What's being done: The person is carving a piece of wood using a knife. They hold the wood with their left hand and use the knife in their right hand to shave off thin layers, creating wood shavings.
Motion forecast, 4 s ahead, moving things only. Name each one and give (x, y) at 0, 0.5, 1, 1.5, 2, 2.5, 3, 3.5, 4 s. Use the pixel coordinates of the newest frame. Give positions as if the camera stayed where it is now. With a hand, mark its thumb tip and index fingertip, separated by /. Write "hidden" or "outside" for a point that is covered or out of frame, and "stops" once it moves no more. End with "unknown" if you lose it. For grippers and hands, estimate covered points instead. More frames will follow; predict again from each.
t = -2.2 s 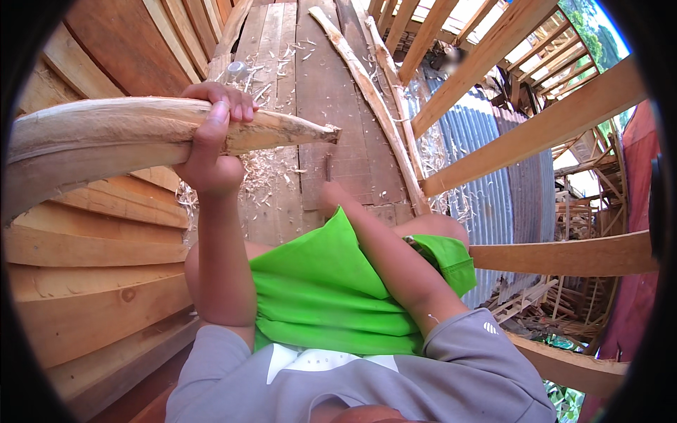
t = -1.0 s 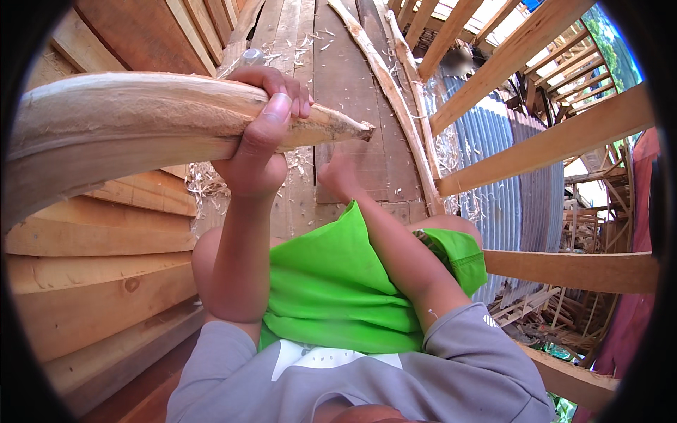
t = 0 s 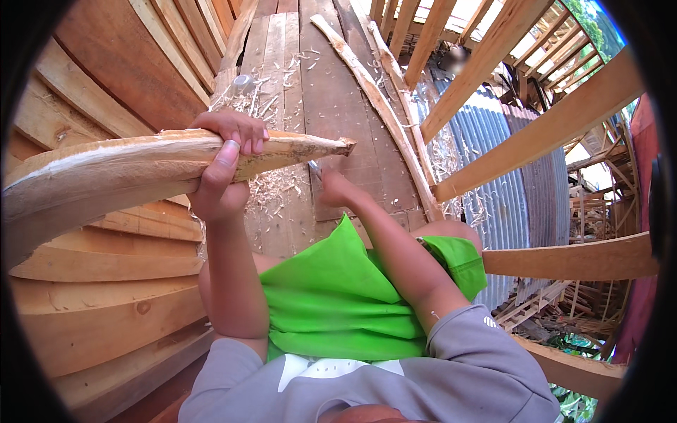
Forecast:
knife with dark handle: (315, 169) (356, 146) (321, 145) (311, 151) (302, 138) (322, 145) (324, 151) (304, 142) (331, 146)
left hand: (232, 155)/(232, 140) (207, 142)/(209, 128) (216, 138)/(205, 132) (218, 164)/(204, 153) (227, 170)/(212, 154) (232, 176)/(217, 160) stops
right hand: (324, 193)/(321, 176) (364, 157)/(374, 159) (335, 149)/(332, 173) (326, 152)/(330, 178) (329, 145)/(330, 164) (340, 152)/(341, 169) (337, 156)/(338, 175) (329, 151)/(328, 169) (350, 155)/(349, 169)

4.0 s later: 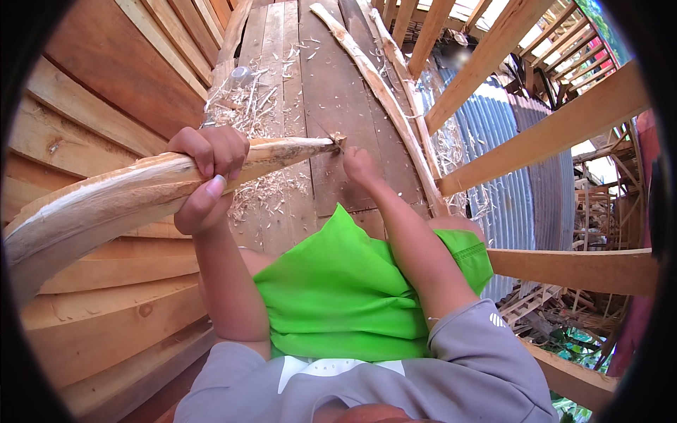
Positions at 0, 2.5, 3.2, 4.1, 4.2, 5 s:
knife with dark handle: (331, 139) (394, 128) (335, 142) (306, 142) (320, 140) (312, 133)
right hand: (351, 148)/(351, 162) (377, 126)/(363, 141) (341, 140)/(340, 162) (327, 142)/(329, 159) (336, 142)/(336, 159) (332, 140)/(332, 151)

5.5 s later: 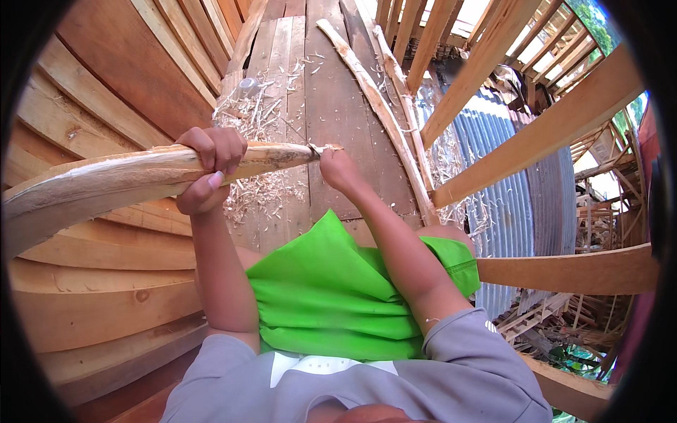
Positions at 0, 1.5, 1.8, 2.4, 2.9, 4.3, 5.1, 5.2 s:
long carved wooden pole: (172, 170) (167, 175) (165, 172) (159, 175) (162, 173) (162, 173) hidden hidden
knife with dark handle: (309, 146) (310, 153) (326, 150) (324, 147) (334, 133) (357, 141) (328, 114) (336, 115)
right hand: (324, 149)/(325, 166) (326, 152)/(330, 166) (339, 155)/(342, 169) (348, 145)/(356, 163) (344, 148)/(341, 158) (361, 131)/(354, 149) (335, 130)/(328, 138) (340, 130)/(333, 135)

